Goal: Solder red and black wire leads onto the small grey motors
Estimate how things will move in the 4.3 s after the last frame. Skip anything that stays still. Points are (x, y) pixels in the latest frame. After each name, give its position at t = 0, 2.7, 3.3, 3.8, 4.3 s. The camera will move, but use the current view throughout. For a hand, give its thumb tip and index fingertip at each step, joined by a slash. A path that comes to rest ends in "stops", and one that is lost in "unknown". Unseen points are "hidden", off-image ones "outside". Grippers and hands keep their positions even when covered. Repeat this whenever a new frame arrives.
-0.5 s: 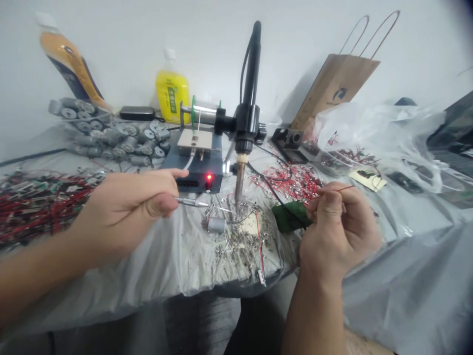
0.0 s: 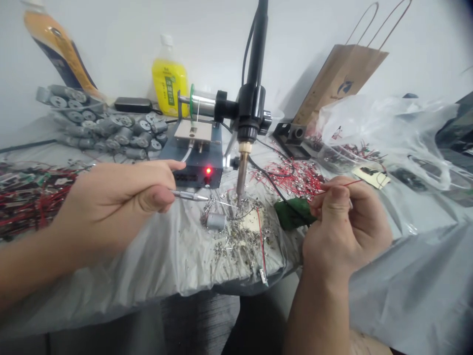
small grey motor: (216, 222) hidden (221, 219) (223, 210) (226, 214)
silver solder feed pen: (181, 194) (172, 175) stops
thin red wire lead: (340, 186) (385, 141) (281, 183) (265, 193) (271, 206)
left hand: (176, 192)/(157, 216) (212, 241)/(232, 231) (219, 214)/(227, 210) (222, 214)/(222, 198) (225, 219)/(218, 203)
right hand: (336, 184)/(323, 193) (421, 155)/(367, 158) (289, 190)/(282, 182) (274, 205)/(275, 192) (280, 205)/(276, 205)

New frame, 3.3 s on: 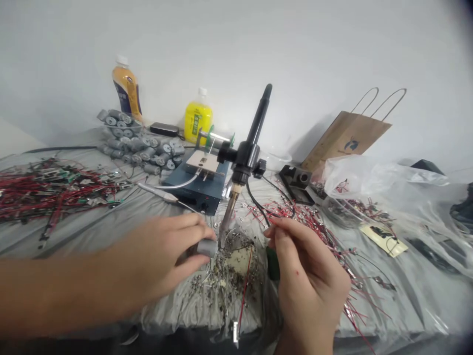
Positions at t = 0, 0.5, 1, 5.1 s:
small grey motor: (207, 248) (210, 238) (211, 244) (208, 243)
thin red wire lead: (271, 225) (252, 231) (256, 246) (244, 243)
left hand: (205, 242)/(214, 240) (207, 243)/(212, 226) (208, 249)/(206, 230) (204, 248)/(203, 231)
right hand: (277, 233)/(271, 223) (260, 246)/(260, 232) (265, 248)/(260, 246) (257, 247)/(247, 247)

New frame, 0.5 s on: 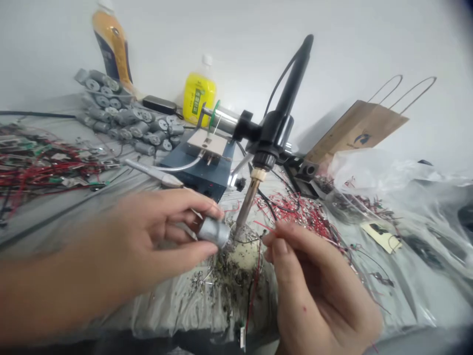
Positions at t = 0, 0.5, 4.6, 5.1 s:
thin red wire lead: (266, 228) (270, 245) (260, 244) (261, 242)
left hand: (211, 239)/(217, 219) (213, 247)/(210, 224) (209, 246)/(206, 224) (209, 231)/(212, 203)
right hand: (274, 244)/(278, 230) (281, 248)/(277, 247) (275, 249)/(267, 250) (277, 243)/(270, 246)

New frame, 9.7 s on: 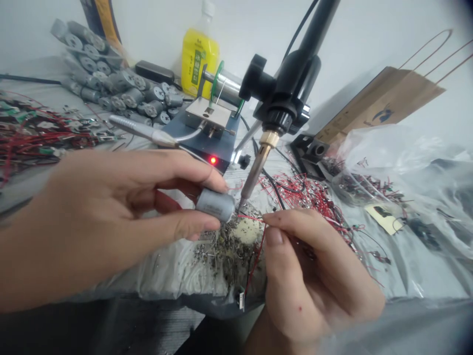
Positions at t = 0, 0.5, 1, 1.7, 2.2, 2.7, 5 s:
small grey motor: (216, 205) (216, 208) (216, 204) (214, 199) (235, 228) outside hidden
thin red wire lead: (255, 218) (252, 218) (249, 219) (248, 212) (272, 224) outside hidden
left hand: (213, 214)/(219, 185) (210, 209)/(214, 188) (214, 214)/(220, 186) (217, 211)/(216, 180) (220, 221)/(224, 170) unknown
right hand: (274, 223)/(265, 222) (266, 224)/(259, 208) (266, 221)/(256, 217) (259, 212)/(253, 211) (300, 224)/(291, 225) outside unknown

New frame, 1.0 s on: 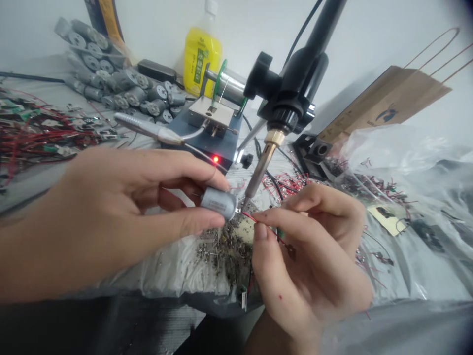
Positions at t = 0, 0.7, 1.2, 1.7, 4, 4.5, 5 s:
small grey motor: (220, 203) (218, 198) (239, 227) outside hidden hidden hidden
thin red wire lead: (253, 218) (251, 211) (276, 224) outside hidden hidden hidden
small grey motor: hidden hidden hidden hidden hidden (108, 48) outside
left hand: (217, 212)/(223, 185) (221, 210)/(220, 179) (224, 220)/(227, 169) unknown
right hand: (270, 221)/(260, 216) (262, 212)/(257, 210) (305, 224)/(296, 225) outside unknown

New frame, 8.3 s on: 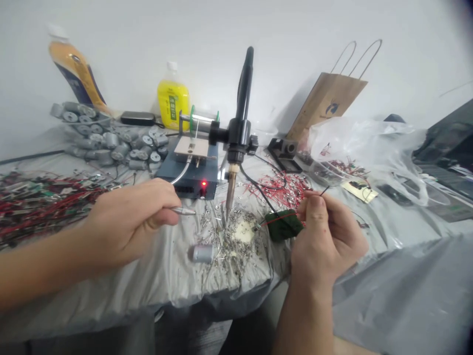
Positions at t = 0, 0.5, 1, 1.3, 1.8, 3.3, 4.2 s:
silver solder feed pen: (180, 210) (186, 213) (187, 213) (188, 214) (189, 214) (192, 213) (195, 213)
left hand: (175, 209)/(176, 217) (185, 216)/(183, 222) (187, 215)/(186, 218) (186, 216)/(186, 217) (185, 212)/(186, 221) (195, 213)/(191, 217) (194, 218)/(189, 221)

